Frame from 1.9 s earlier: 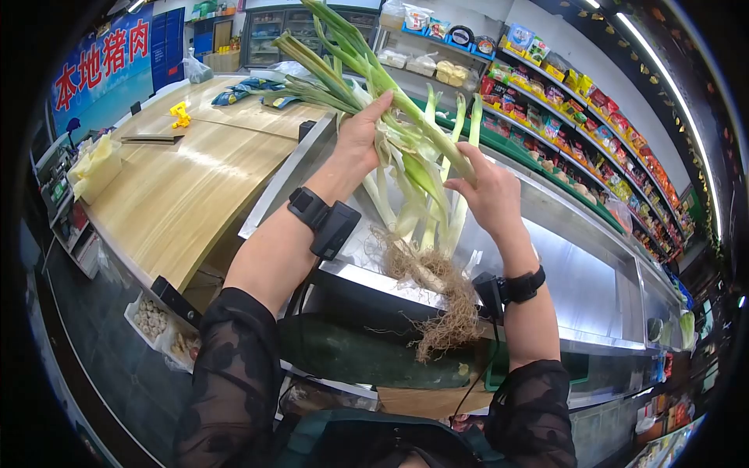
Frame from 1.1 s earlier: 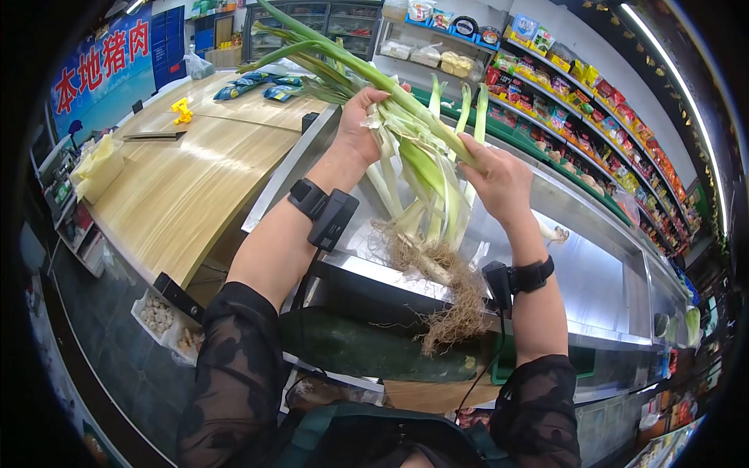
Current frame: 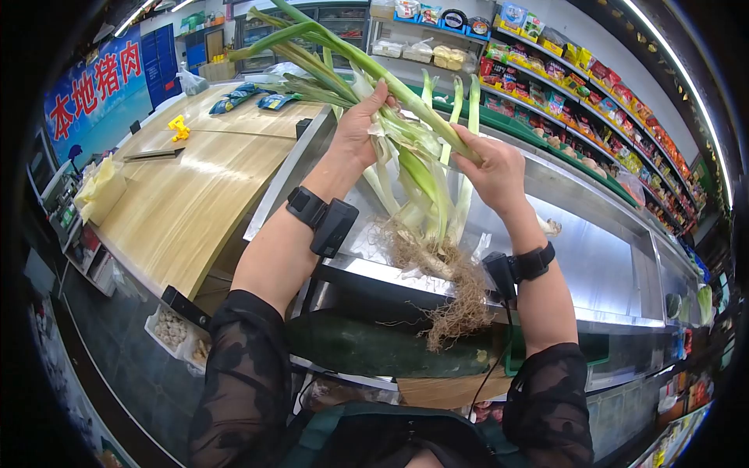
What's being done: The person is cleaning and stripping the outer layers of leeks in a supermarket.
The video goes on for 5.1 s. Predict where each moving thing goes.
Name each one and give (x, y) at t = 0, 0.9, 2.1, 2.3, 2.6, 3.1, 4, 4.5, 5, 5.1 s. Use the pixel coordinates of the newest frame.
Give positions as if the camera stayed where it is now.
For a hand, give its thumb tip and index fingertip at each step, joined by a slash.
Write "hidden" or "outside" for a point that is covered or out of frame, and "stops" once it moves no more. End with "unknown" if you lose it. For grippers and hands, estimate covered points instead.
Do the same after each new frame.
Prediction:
long leek with trimmed roots: (442, 126) (445, 126) (464, 138) (476, 121) (456, 116) (452, 132) (452, 138) (443, 135) stops
bunch of stripped leek leaves: (386, 123) (386, 129) (409, 165) (429, 164) (409, 174) (412, 155) stops
left hand: (377, 81)/(390, 90) (385, 97)/(392, 102) (433, 129)/(436, 132) (425, 132)/(436, 139) (418, 140)/(426, 135) (403, 104)/(416, 121) (418, 107)/(420, 109) (420, 113)/(420, 109) stops
right hand: (457, 157)/(453, 127) (461, 156)/(460, 129) (451, 151)/(455, 139) (453, 128)/(449, 132) (457, 130)/(458, 147) (457, 146)/(459, 150) (458, 137)/(451, 150) (449, 142)/(448, 149) stops

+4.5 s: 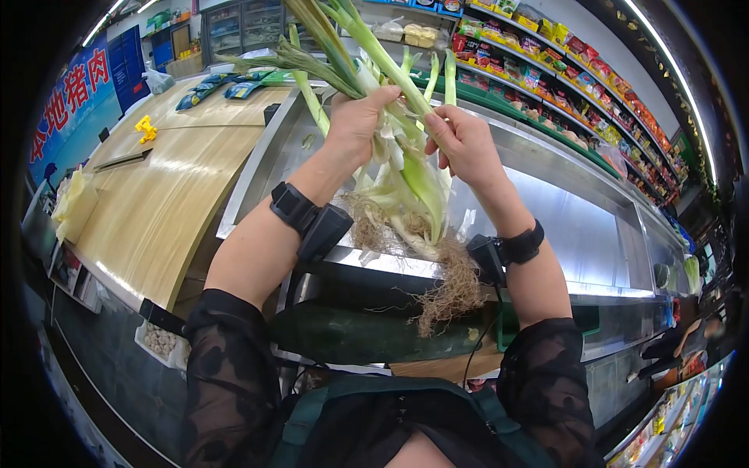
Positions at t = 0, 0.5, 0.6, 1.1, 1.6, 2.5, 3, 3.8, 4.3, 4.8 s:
long leek with trimmed roots: (421, 109) (423, 109) (421, 109) (429, 106) (425, 106) (420, 105) (425, 105) (410, 117) (412, 92) (432, 97)
bunch of stripped leek leaves: (386, 126) (388, 127) (387, 128) (390, 129) (386, 119) (375, 111) (377, 117) (352, 101) (344, 86) (358, 90)
left hand: (396, 88)/(396, 83) (396, 93)/(397, 87) (393, 93)/(394, 87) (402, 99)/(409, 98) (386, 75)/(400, 82) (368, 67)/(369, 68) (376, 78)/(384, 79) (331, 50)/(357, 58) (321, 42)/(343, 41) (349, 50)/(363, 53)
right hand: (428, 116)/(427, 124) (428, 116)/(427, 125) (426, 118)/(426, 125) (434, 111)/(430, 121) (435, 110)/(428, 126) (432, 110)/(425, 128) (438, 107)/(427, 118) (417, 141)/(425, 137) (429, 109)/(424, 134) (441, 102)/(433, 129)

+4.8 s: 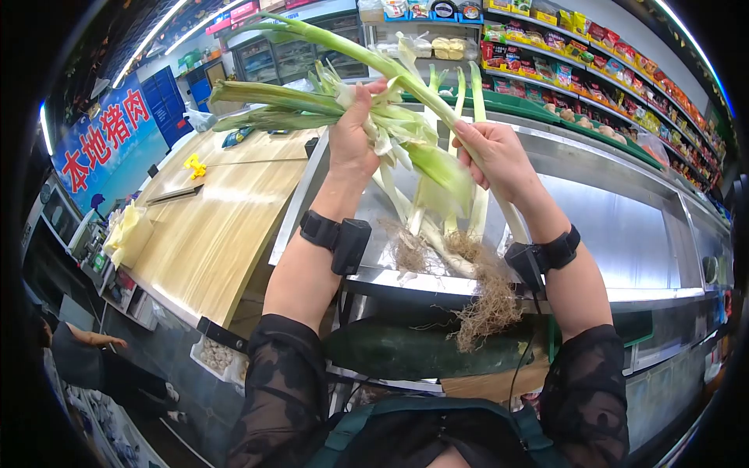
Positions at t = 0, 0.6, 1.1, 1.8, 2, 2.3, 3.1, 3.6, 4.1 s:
long leek with trimmed roots: (451, 119) (481, 88) (467, 87) (549, 110) (560, 113) (485, 108) (437, 125) (442, 133) (444, 135)
bunch of stripped leek leaves: (379, 123) (416, 141) (423, 141) (408, 152) (393, 151) (411, 146) (402, 138) (405, 143) (407, 148)
left hand: (364, 87)/(377, 88) (444, 140)/(451, 140) (449, 140)/(448, 128) (411, 122)/(419, 130) (367, 92)/(379, 104) (420, 113)/(429, 115) (415, 107)/(412, 102) (422, 118)/(416, 106) (416, 122)/(418, 107)
right hand: (459, 123)/(457, 150) (489, 103)/(480, 122) (484, 108)/(472, 123) (557, 104)/(534, 108) (568, 107)/(544, 103) (500, 100)/(476, 113) (444, 145)/(444, 163) (440, 155)/(447, 163) (438, 156)/(452, 156)

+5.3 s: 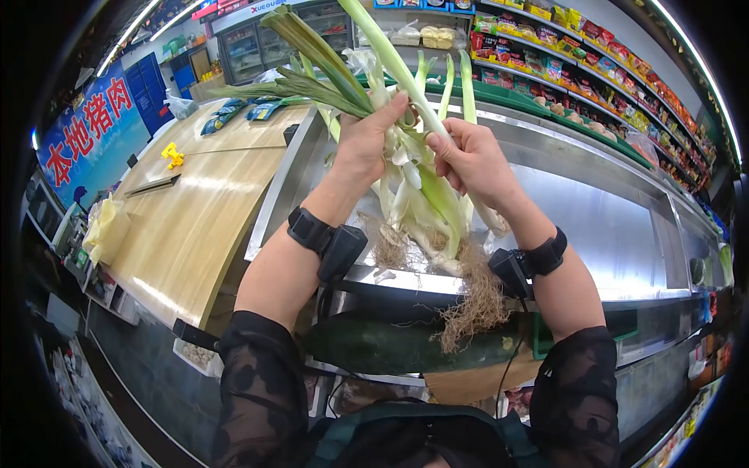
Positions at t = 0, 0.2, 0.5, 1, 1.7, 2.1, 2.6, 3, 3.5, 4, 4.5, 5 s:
long leek with trimmed roots: (427, 115) (430, 111) (431, 117) (430, 117) (416, 117) (406, 103) (420, 98) (466, 107) (510, 116) (535, 106) (428, 124) (434, 123)
bunch of stripped leek leaves: (392, 135) (390, 132) (389, 133) (386, 134) (380, 129) (376, 128) (380, 125) (400, 143) (399, 161) (375, 140) (398, 140) (396, 146)
left hand: (405, 97)/(403, 95) (405, 99)/(404, 92) (396, 96)/(396, 91) (392, 94)/(398, 94) (384, 85)/(381, 84) (378, 89)/(377, 86) (371, 89)/(392, 86) (404, 98)/(402, 120) (419, 121)/(414, 136) (387, 95)/(403, 108) (411, 99)/(412, 99) (411, 101)/(411, 96)
right hand: (429, 137)/(428, 145) (430, 134)/(432, 142) (428, 142)/(439, 139) (435, 131)/(429, 146) (429, 140)/(419, 154) (428, 137)/(422, 148) (437, 122)/(427, 139) (479, 96)/(449, 116) (509, 91)/(495, 112) (547, 83)/(524, 82) (423, 143)/(423, 120) (427, 139)/(426, 121)

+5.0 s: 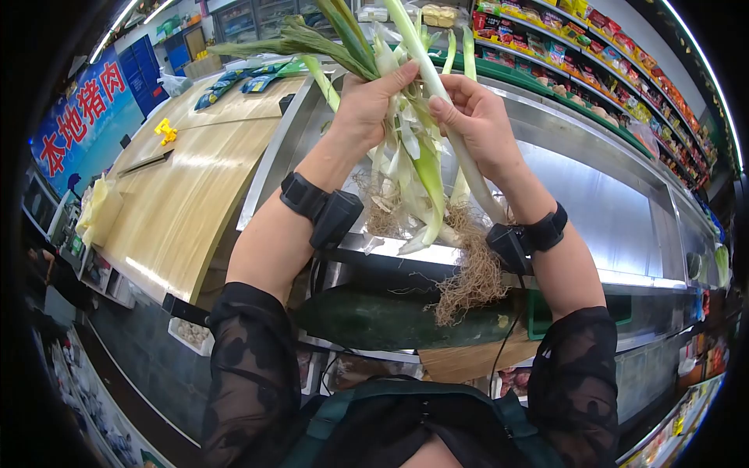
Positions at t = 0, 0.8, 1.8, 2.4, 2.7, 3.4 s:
long leek with trimmed roots: (435, 88) (463, 87) (552, 100) (531, 102) (563, 113) (568, 109)
bunch of stripped leek leaves: (396, 111) (401, 109) (422, 156) (416, 141) (411, 145) (394, 146)
left hand: (412, 65)/(412, 62) (404, 64)/(420, 61) (454, 164)/(455, 141) (427, 85)/(430, 97) (436, 96)/(438, 108) (427, 115)/(438, 114)
right hand: (428, 103)/(428, 87) (458, 78)/(448, 82) (575, 69)/(562, 69) (564, 74)/(557, 76) (599, 86)/(593, 86) (597, 75)/(585, 76)

